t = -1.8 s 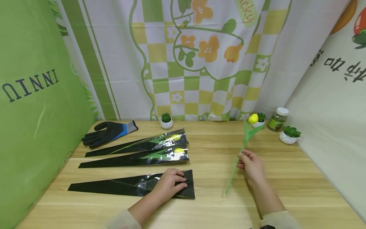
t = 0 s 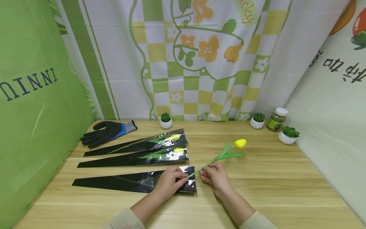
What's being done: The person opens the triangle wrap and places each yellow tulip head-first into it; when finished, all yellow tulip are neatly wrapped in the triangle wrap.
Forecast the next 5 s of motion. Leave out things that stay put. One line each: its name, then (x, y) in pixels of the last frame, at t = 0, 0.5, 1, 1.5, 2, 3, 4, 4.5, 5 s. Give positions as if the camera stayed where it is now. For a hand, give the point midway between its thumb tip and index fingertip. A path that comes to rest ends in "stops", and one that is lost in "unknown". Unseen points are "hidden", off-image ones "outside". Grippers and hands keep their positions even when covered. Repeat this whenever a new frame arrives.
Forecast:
yellow tulip with green stem: (214, 162) (212, 164) (211, 167) (211, 167) (212, 166) (208, 172) (194, 177) stops
right hand: (207, 165) (208, 168) (210, 171) (219, 159) (221, 159) (217, 169) (205, 176) (215, 167) (227, 168)

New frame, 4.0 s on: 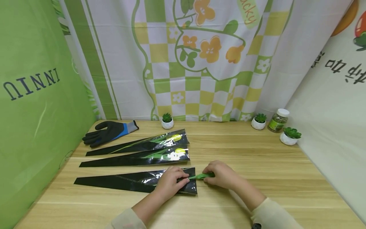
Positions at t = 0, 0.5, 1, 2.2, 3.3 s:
yellow tulip with green stem: (196, 177) (197, 178) (197, 178) (179, 179) (163, 180)
right hand: (206, 176) (216, 168) (229, 168) (211, 175) (196, 177)

